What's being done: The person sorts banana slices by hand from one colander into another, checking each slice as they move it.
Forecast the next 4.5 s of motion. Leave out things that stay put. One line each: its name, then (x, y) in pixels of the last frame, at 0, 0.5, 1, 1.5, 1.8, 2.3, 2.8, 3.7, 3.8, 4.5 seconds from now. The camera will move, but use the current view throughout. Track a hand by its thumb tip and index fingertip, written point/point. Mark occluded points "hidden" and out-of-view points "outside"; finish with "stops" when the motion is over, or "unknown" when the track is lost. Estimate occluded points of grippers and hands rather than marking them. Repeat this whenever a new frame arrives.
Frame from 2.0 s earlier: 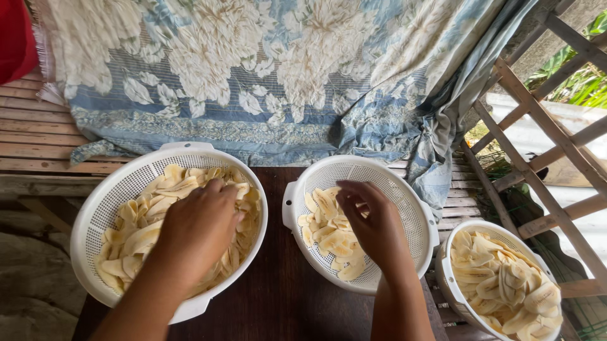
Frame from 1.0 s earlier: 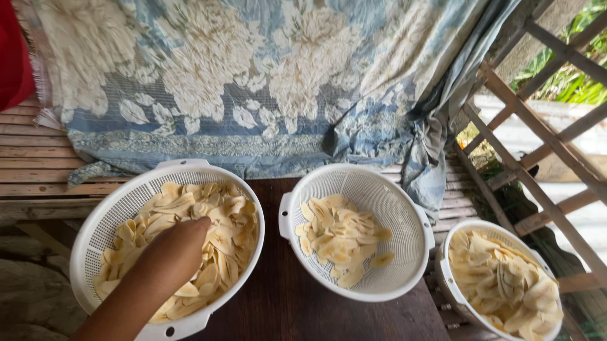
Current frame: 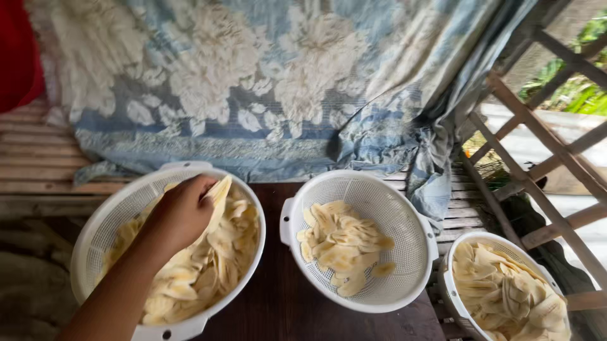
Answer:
bunch of banana slices: (218, 199) (233, 198) (274, 239) (268, 246) (269, 247) (259, 238) (261, 233) (273, 240) stops
long banana slice: hidden hidden hidden hidden hidden (272, 237) (302, 196) stops
left hand: (210, 198)/(214, 182) (221, 184)/(239, 177) (259, 226)/(275, 212) (254, 227)/(273, 215) (251, 224)/(266, 214) (238, 221)/(253, 210) (244, 227)/(247, 202) (265, 230)/(261, 205) (261, 229)/(261, 207) (259, 229)/(267, 211)
right hand: (399, 333)/(393, 316) (389, 303)/(381, 286) (292, 222)/(295, 190) (279, 228)/(276, 222) (283, 227)/(279, 217) (296, 228)/(292, 223) (293, 222)/(287, 204) (274, 231)/(277, 209) (278, 231)/(278, 213) (291, 231)/(289, 207)

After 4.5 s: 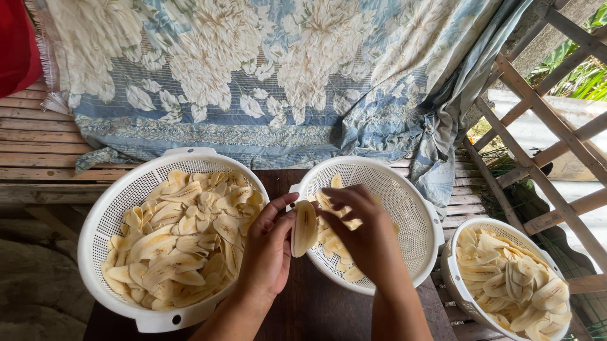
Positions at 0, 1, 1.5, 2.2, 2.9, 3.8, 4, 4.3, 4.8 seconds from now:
bunch of banana slices: (303, 228) (283, 211) (305, 226) (291, 218) (310, 218) hidden hidden hidden hidden
bunch of banana slices: hidden hidden hidden hidden hidden (212, 187) (205, 171) (266, 193) (278, 199)
left hand: (290, 212)/(298, 197) (259, 200)/(266, 186) (289, 213)/(298, 196) (270, 207)/(277, 190) (302, 222)/(295, 193) (207, 198)/(214, 193) (201, 167)/(204, 163) (260, 177)/(267, 174) (268, 187)/(273, 177)
right hand: (321, 218)/(322, 194) (357, 208)/(358, 202) (324, 215)/(322, 194) (332, 223)/(332, 219) (311, 220)/(310, 201) (374, 193)/(368, 179) (363, 197)/(358, 181) (314, 212)/(321, 176) (313, 212)/(308, 192)

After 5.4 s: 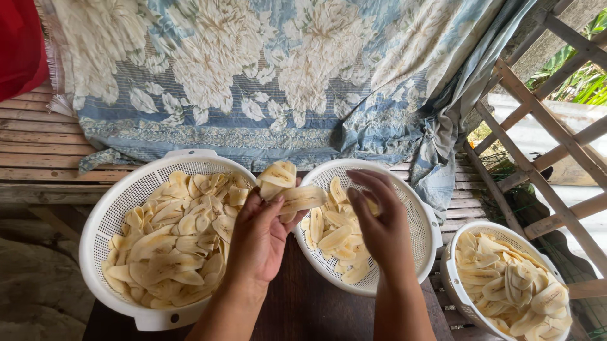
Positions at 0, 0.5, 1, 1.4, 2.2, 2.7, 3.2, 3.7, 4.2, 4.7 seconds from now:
bunch of banana slices: (283, 188) (285, 187) (299, 192) (291, 191) (321, 213) (313, 207) (313, 212) (315, 209) (312, 203) (313, 203)
left hand: (278, 196)/(283, 177) (279, 195)/(289, 187) (316, 211)/(308, 192) (317, 213)/(300, 191) (323, 225)/(321, 204) (318, 216)/(322, 205) (316, 215)/(322, 206) (314, 214)/(319, 203) (310, 213)/(317, 194) (313, 214)/(321, 200)
right hand: (349, 192)/(347, 173) (347, 203)/(338, 186) (350, 197)/(344, 182) (370, 194)/(364, 180) (339, 206)/(335, 186) (363, 191)/(358, 177) (331, 213)/(329, 203) (341, 209)/(339, 200) (343, 202)/(340, 190) (329, 214)/(335, 205)

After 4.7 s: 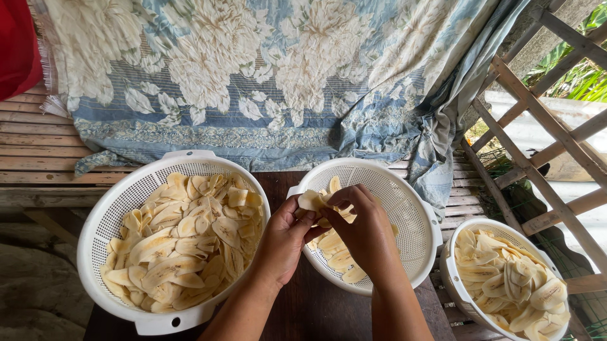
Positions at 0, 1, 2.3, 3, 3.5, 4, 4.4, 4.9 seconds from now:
bunch of banana slices: (312, 202) (314, 208) (309, 196) (316, 196) (322, 207) (312, 199) (321, 201) (328, 202)
left hand: (311, 212)/(320, 199) (303, 206)/(312, 198) (299, 199)/(303, 176) (302, 196)/(309, 175) (311, 201)/(316, 185) (301, 195)/(304, 181) (310, 201)/(307, 180) (323, 205)/(319, 197)
right hand: (328, 213)/(334, 203) (334, 209)/(328, 191) (341, 207)/(334, 189) (354, 195)/(353, 184) (329, 211)/(329, 194) (345, 206)/(348, 199) (333, 209)/(330, 197) (336, 210)/(335, 198)

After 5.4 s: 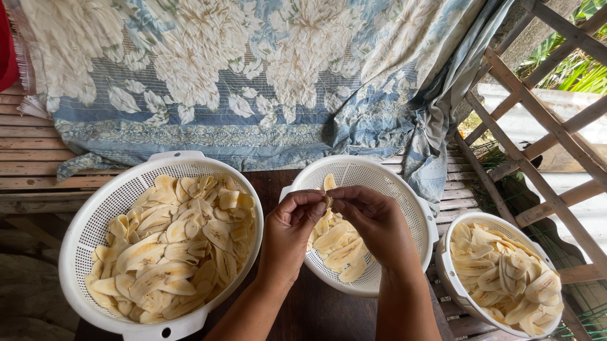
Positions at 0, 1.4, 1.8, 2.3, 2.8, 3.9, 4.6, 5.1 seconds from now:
bunch of banana slices: hidden hidden hidden hidden (186, 172) (315, 224) (305, 208) (306, 212)
left hand: (323, 206)/(324, 200) (226, 182)/(232, 173) (219, 199)/(206, 171) (204, 182)/(204, 170) (189, 165)/(185, 159) (302, 203)/(319, 201) (303, 200)/(309, 190) (301, 201)/(311, 192)
right hand: (338, 206)/(332, 194) (382, 190)/(374, 182) (380, 192)/(373, 181) (379, 192)/(372, 182) (380, 192)/(372, 181) (323, 216)/(327, 205) (384, 183)/(378, 171) (347, 211)/(340, 185)

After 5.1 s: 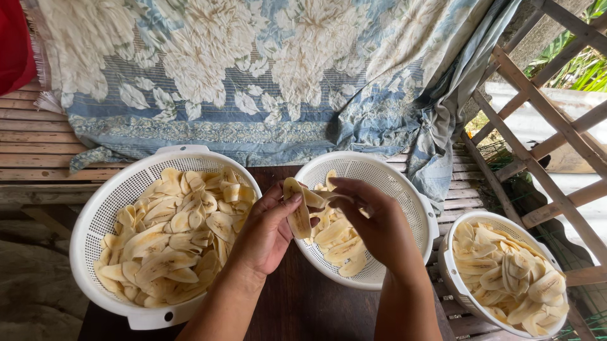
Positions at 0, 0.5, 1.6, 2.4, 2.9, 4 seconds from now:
bunch of banana slices: (299, 207) (300, 207) (322, 195) (317, 192) (317, 192) (310, 199)
left hand: (295, 196)/(305, 187) (293, 197)/(306, 185) (315, 207)/(319, 184) (319, 208)/(316, 183) (300, 196)/(311, 184) (304, 205)/(310, 185)
right hand: (339, 206)/(333, 180) (389, 182)/(381, 161) (331, 203)/(323, 184) (322, 202)/(320, 183) (332, 205)/(326, 184) (319, 209)/(319, 193)

